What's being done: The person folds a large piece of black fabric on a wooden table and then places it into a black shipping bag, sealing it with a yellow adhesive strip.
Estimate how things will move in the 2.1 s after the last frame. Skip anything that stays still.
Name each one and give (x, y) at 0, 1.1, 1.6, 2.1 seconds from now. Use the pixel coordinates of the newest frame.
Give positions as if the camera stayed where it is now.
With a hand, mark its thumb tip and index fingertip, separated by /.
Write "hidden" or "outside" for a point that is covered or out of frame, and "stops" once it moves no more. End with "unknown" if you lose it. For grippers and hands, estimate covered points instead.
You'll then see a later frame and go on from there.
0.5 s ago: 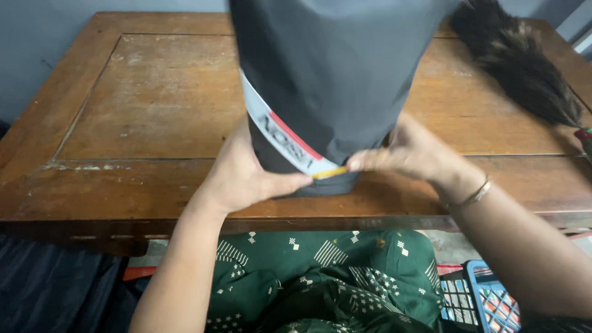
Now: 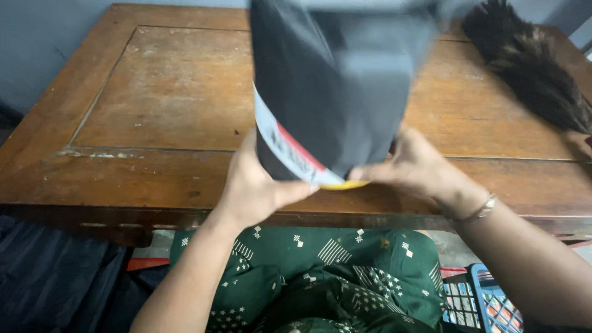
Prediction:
black bag with white label and yellow strip: (335, 93) (330, 122) (342, 116) (356, 122)
left hand: (316, 189)/(294, 141) (315, 172)/(327, 155) (331, 177)/(334, 160) (339, 188)/(327, 169)
right hand: (354, 183)/(347, 149) (377, 167)/(358, 156) (407, 177)/(383, 141) (419, 179)/(407, 136)

